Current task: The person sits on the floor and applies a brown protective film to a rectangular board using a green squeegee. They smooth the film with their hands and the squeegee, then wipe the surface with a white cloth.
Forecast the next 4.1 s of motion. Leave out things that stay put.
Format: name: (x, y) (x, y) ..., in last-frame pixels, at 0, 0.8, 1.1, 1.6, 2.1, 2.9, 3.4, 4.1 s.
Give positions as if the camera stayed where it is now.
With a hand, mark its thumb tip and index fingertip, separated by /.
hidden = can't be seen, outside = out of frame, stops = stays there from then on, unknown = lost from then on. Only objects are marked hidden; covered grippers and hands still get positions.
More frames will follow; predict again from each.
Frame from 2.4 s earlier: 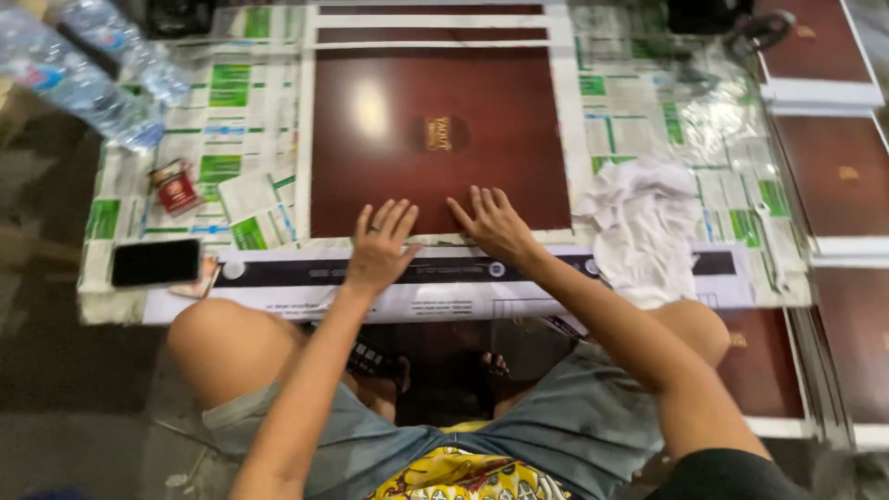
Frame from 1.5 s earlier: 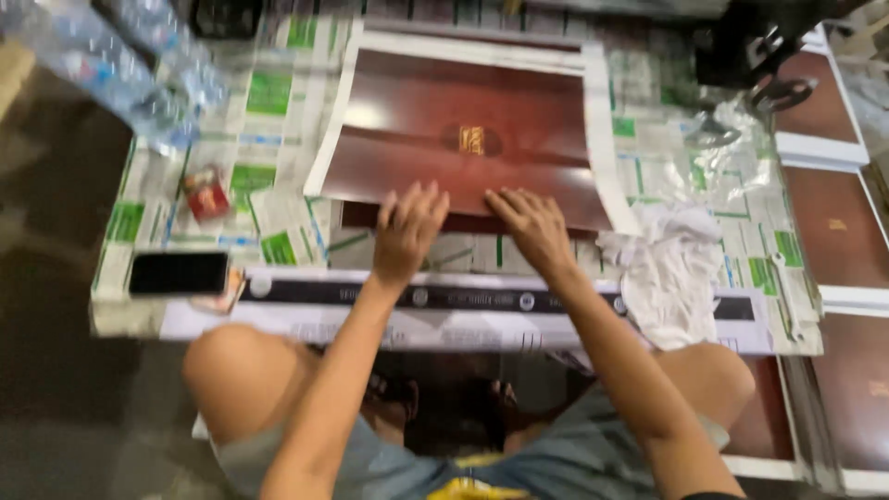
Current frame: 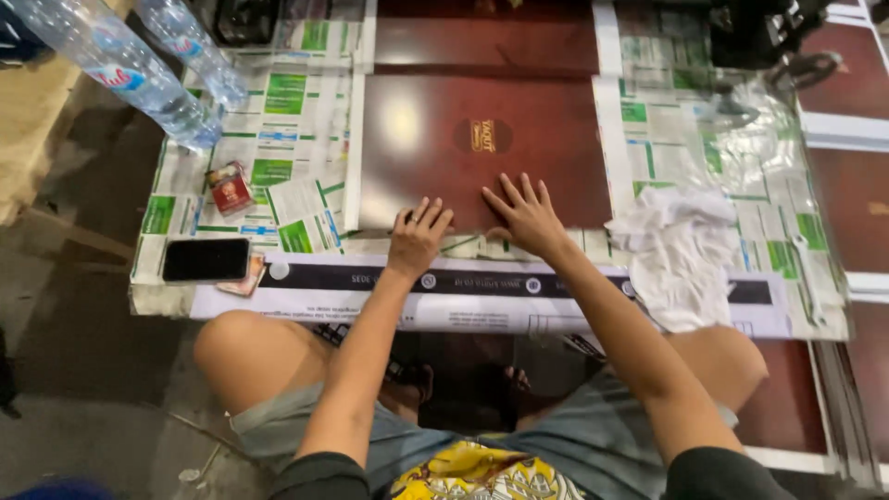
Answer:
maroon printed sheet with gold logo: (482, 144) (476, 118) (466, 115) (477, 90) (473, 42) (476, 38) (476, 38) hidden
maroon printed sheet with gold logo: hidden hidden hidden (473, 203) (473, 203) (487, 146) (503, 122) (492, 108)
left hand: (449, 230)/(446, 212) (451, 238)/(444, 206) (447, 236)/(441, 205) (446, 239)/(440, 208) (442, 235)/(437, 204) (444, 234)/(439, 209) (453, 252)/(457, 219) (446, 267)/(441, 228)
right hand: (486, 237)/(483, 190) (484, 219)/(488, 185) (477, 225)/(486, 185) (473, 201)/(486, 162) (468, 160)/(483, 121) (481, 231)/(477, 184) (509, 157)/(502, 152) (489, 210)/(500, 172)

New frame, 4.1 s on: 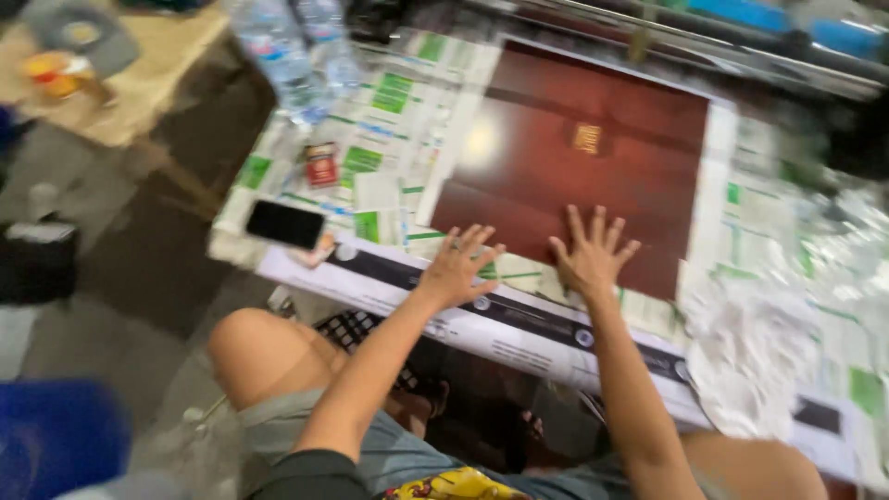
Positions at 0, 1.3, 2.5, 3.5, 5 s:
maroon printed sheet with gold logo: (585, 144) (621, 76) hidden hidden hidden
maroon printed sheet with gold logo: (556, 250) (600, 189) (602, 156) (591, 95) hidden
maroon printed sheet with gold logo: hidden hidden hidden (571, 206) (614, 156)
left hand: (495, 285)/(501, 246) (502, 276)/(510, 238) (504, 284)/(508, 241) (509, 286)/(509, 242) (515, 284)/(515, 232)
right hand: (553, 242)/(574, 208) (569, 261)/(574, 228) (566, 243)/(582, 213) (579, 202)/(600, 171) (592, 248)/(600, 224)

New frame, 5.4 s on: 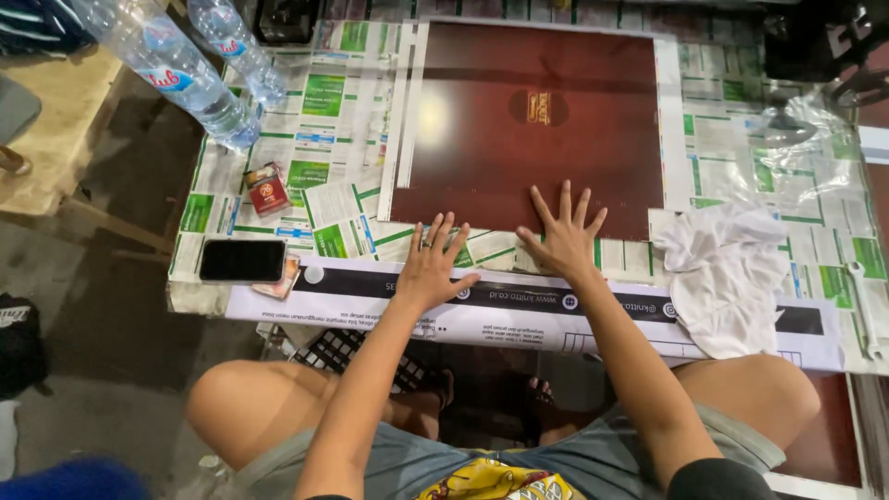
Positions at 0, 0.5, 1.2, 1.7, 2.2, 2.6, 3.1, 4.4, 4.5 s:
maroon printed sheet with gold logo: (538, 114) (544, 81) (559, 42) (555, 37) (555, 37) hidden hidden hidden hidden
maroon printed sheet with gold logo: (521, 215) (521, 215) (521, 215) (542, 177) (531, 162) (513, 146) (522, 96) (529, 51) (529, 51)
maroon printed sheet with gold logo: hidden hidden hidden hidden (499, 209) (499, 209) (499, 209) (516, 169) (511, 166)
right hand: (518, 231)/(535, 189) (526, 192)/(544, 148) (512, 175)/(536, 133) (524, 249)/(523, 212) (557, 202)/(548, 185) (529, 235)/(535, 202) (523, 209)/(543, 168) (507, 245)/(517, 198) (514, 229)/(516, 192)

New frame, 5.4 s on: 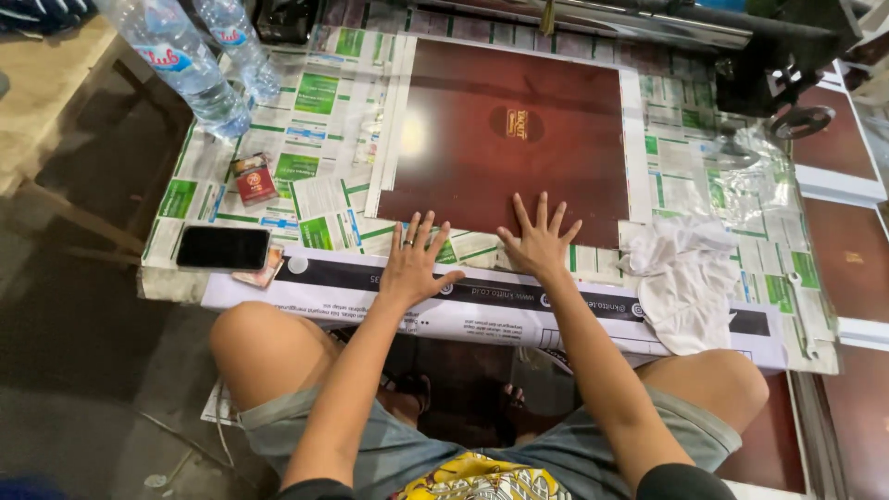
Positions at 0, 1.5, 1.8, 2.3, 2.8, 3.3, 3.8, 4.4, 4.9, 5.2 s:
maroon printed sheet with gold logo: (515, 128) (525, 55) (525, 55) hidden hidden hidden hidden hidden hidden hidden
maroon printed sheet with gold logo: (493, 218) (504, 161) (508, 142) (516, 140) (515, 103) (518, 80) (521, 48) (521, 48) (521, 48) hidden
maroon printed sheet with gold logo: hidden hidden hidden hidden (515, 172) (515, 172) (515, 172) (514, 174) (510, 137) (507, 140)
left hand: (465, 275)/(446, 221) (464, 276)/(445, 227) (461, 275)/(449, 237) (468, 277)/(450, 223) (467, 280)/(449, 225) (466, 283)/(448, 228) (461, 283)/(446, 229) (459, 290)/(442, 255) (468, 284)/(447, 228) (469, 281)/(449, 227)
right hand: (498, 230)/(518, 194) (494, 249)/(508, 202) (515, 217)/(514, 195) (499, 239)/(506, 210) (499, 211)/(515, 175) (498, 190)/(517, 154) (491, 190)/(514, 149) (500, 248)/(502, 206) (541, 203)/(530, 186) (516, 220)/(514, 207)

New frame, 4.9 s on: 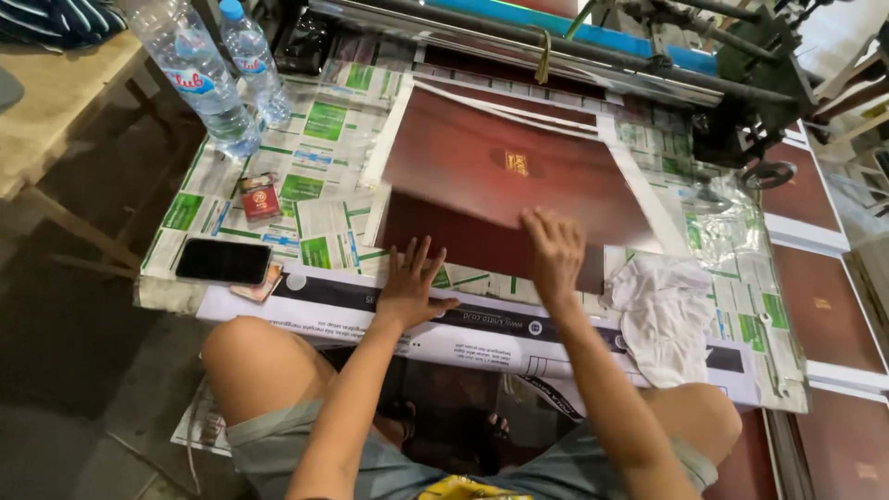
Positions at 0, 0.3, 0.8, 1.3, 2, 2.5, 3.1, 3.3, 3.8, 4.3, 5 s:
maroon printed sheet with gold logo: (517, 164) (510, 168) (519, 127) (525, 97) (531, 107) (531, 107) hidden hidden hidden hidden hidden
maroon printed sheet with gold logo: (479, 239) (479, 239) (479, 239) (479, 239) (513, 202) (510, 225) (508, 173) (505, 165) (513, 126) (518, 123) (512, 113)
left hand: (460, 305)/(443, 250) (461, 303)/(444, 249) (461, 304)/(445, 248) (461, 303)/(446, 246) (460, 304)/(449, 258) (440, 324)/(446, 298) (440, 282)/(440, 253) (438, 282)/(444, 258) (439, 281)/(440, 253) (435, 288)/(433, 263) (435, 290)/(432, 261)
right hand: (535, 231)/(525, 214) (509, 246)/(507, 234) (493, 237)/(508, 203) (495, 206)/(511, 174) (491, 279)/(499, 239) (508, 280)/(499, 260) (486, 253)/(492, 227) (494, 254)/(509, 222) (504, 211)/(518, 182) (483, 245)/(506, 212) (500, 183)/(528, 157)

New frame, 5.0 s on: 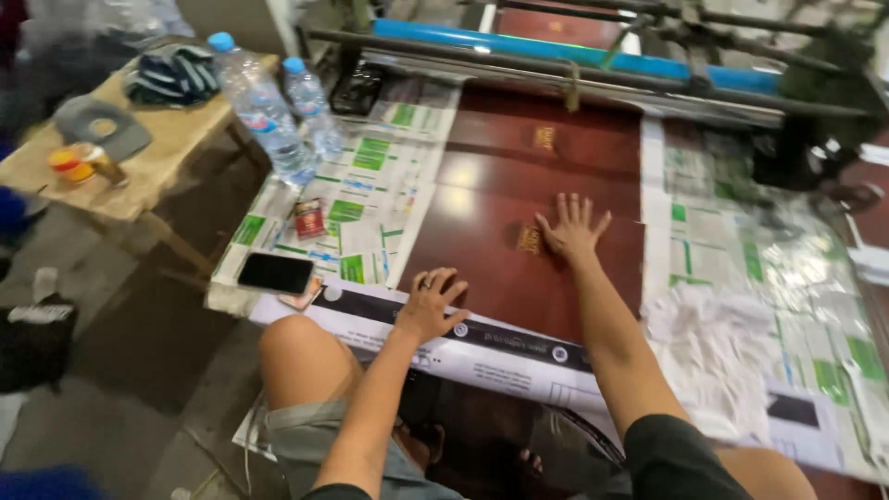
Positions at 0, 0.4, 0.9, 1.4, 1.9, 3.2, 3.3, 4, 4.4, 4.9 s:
maroon printed sheet with gold logo: (525, 256) (531, 240) (531, 233) (537, 195) (541, 164) (552, 143) (552, 143) hidden hidden hidden
maroon printed sheet with gold logo: hidden hidden (502, 256) (502, 256) (502, 256) (536, 230) (535, 231) (523, 213) (531, 160) (540, 141)
left hand: (466, 312)/(463, 283) (469, 311)/(466, 275) (478, 327)/(480, 301) (488, 309)/(481, 269) (489, 311)/(483, 270) (487, 332)/(490, 306) (486, 337)/(490, 315) (481, 272)/(486, 259) (493, 282)/(483, 244) (492, 282)/(481, 245)
right hand: (537, 208)/(567, 182) (507, 290)/(531, 241) (562, 266)/(551, 255) (528, 284)/(536, 255) (524, 262)/(543, 229) (526, 301)/(531, 265) (529, 299)/(531, 264) (569, 277)/(550, 258) (539, 257)/(543, 228) (531, 227)/(548, 200)

